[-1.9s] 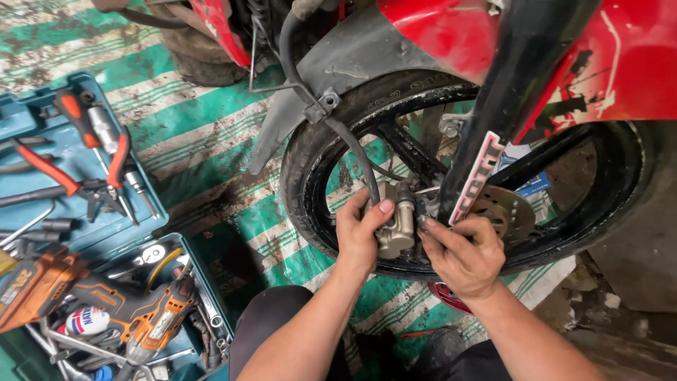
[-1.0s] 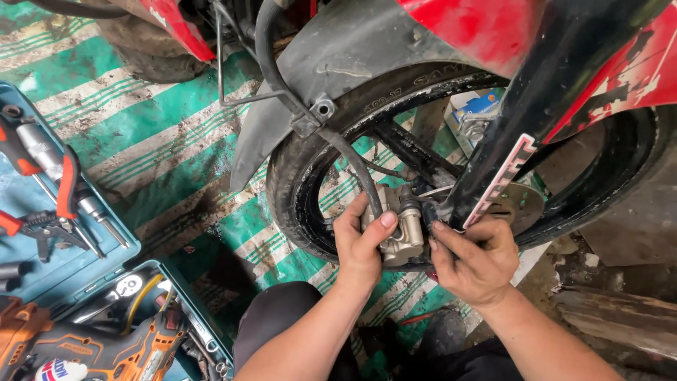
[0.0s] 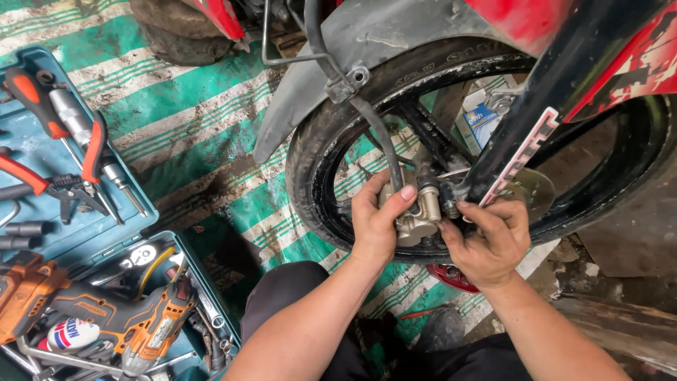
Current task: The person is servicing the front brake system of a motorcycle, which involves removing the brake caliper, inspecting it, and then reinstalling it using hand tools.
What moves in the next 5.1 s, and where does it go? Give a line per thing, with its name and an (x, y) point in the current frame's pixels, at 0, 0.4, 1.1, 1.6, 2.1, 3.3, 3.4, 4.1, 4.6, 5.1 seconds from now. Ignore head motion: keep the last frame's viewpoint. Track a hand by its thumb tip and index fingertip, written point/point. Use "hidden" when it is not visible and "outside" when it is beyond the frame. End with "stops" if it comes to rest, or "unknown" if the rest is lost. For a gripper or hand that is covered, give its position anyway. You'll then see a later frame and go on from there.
silver brake caliper: (417, 214) (419, 208) (400, 197) (407, 195) (411, 201) stops
left hand: (415, 193)/(406, 174) (421, 181)/(406, 164) (397, 168)/(389, 160) (410, 171)/(394, 170) (418, 172)/(398, 177) (417, 169)/(398, 171) (423, 167)/(398, 166) (425, 173)/(397, 165) (414, 175)/(394, 168) (419, 177)/(395, 166)
right hand: (443, 218)/(460, 202) (450, 215)/(473, 192) (489, 205)/(493, 191) (473, 203)/(480, 189) (428, 234)/(434, 235) (429, 235)/(435, 236) (428, 235)/(435, 234) (451, 202)/(451, 197) stops

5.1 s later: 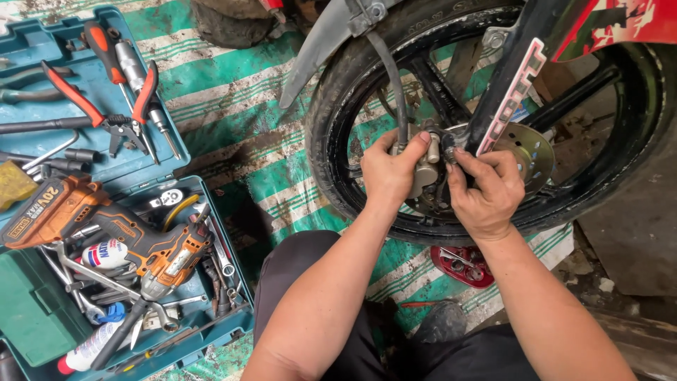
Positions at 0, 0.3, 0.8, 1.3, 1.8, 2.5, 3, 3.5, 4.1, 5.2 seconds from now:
right hand: (454, 159)/(457, 152) (446, 162)/(462, 144) (446, 162)/(463, 147) (449, 159)/(460, 151) (452, 163)/(458, 150) (453, 164)/(457, 152) (460, 164)/(465, 146) (461, 163)/(472, 145) (465, 163)/(475, 148) (455, 161)/(465, 151)

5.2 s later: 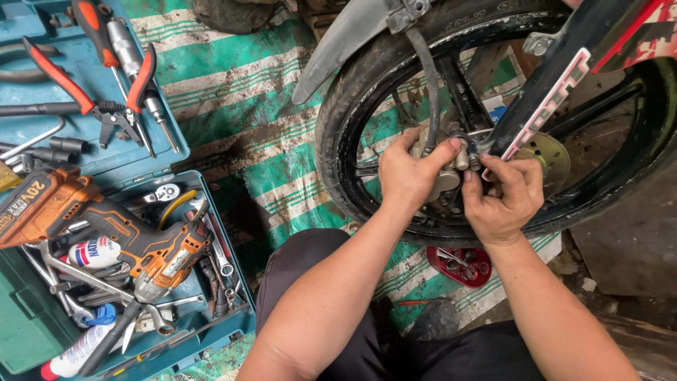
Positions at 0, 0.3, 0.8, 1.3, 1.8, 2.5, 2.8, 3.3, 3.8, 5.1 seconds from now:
silver brake caliper: (449, 167) (448, 169) (448, 170) (445, 170) (441, 168) (437, 171) (439, 169) (441, 170) (442, 170) (435, 158)
caliper mounting bolt: (475, 163) (473, 165) (475, 165) (473, 163) (474, 162) (474, 163) (472, 162) (470, 163) (469, 163) (461, 150)
left hand: (461, 144)/(427, 132) (459, 144)/(426, 134) (456, 143)/(427, 134) (452, 143)/(427, 136) (450, 145)/(424, 135) (439, 143)/(422, 135) (446, 142)/(424, 133) (453, 144)/(426, 133) (452, 143)/(426, 134) (445, 130)/(430, 129)
right hand: (472, 166)/(483, 156) (470, 164)/(481, 159) (468, 166)/(486, 155) (475, 165)/(481, 155) (469, 166)/(489, 154) (477, 173)/(482, 154) (477, 169)/(480, 152) (471, 163)/(479, 157) (470, 163)/(480, 157) (483, 170)/(505, 149)

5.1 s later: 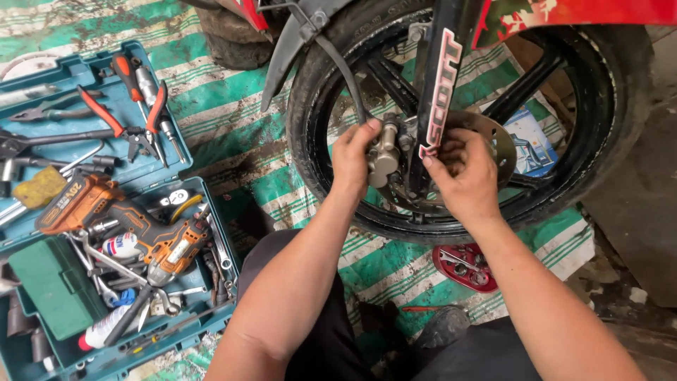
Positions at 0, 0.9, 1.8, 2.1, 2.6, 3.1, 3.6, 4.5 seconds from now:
left hand: (380, 124)/(380, 127) (406, 150)/(370, 120) (402, 152)/(378, 123) (405, 169)/(375, 127) (405, 162)/(380, 130) stops
right hand: (429, 159)/(453, 138) (420, 148)/(445, 140) (412, 151)/(410, 140) (416, 149)/(412, 140) (412, 151)/(410, 139) (401, 155)/(410, 137) (405, 153)/(417, 146) (401, 151)/(417, 145)

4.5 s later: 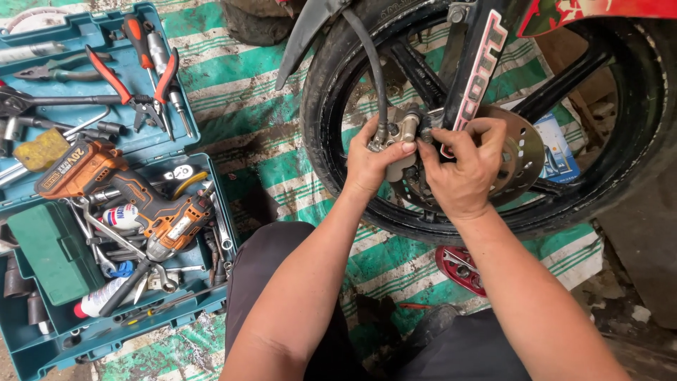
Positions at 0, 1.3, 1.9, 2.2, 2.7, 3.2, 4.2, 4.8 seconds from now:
left hand: (417, 147)/(393, 114) (417, 150)/(394, 116) (418, 150)/(393, 117) (417, 149)/(394, 118) (415, 148)/(396, 121) (416, 148)/(395, 122) (408, 148)/(393, 125) (403, 142)/(397, 120)

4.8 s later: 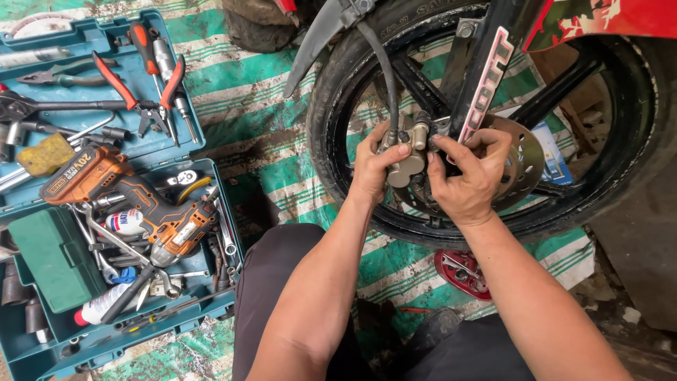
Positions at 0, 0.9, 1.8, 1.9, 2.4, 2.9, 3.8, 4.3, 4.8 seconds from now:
silver brake caliper: (407, 153) (378, 153) (365, 162) stops
left hand: (408, 147)/(400, 125) (350, 131)/(353, 126) (441, 375)/(439, 327) (436, 361)/(430, 312) (134, 338)/(127, 326) (130, 323)/(110, 315) (120, 237)/(97, 226) (59, 142)/(69, 144) (54, 136)/(57, 150)
right hand: (431, 148)/(436, 136) (512, 232)/(499, 217) (488, 291)/(472, 280) (476, 293)/(460, 276) (474, 244)/(463, 226) (460, 237)/(452, 219) (466, 246)/(460, 232) (461, 249)/(449, 236) (452, 246)/(438, 234)

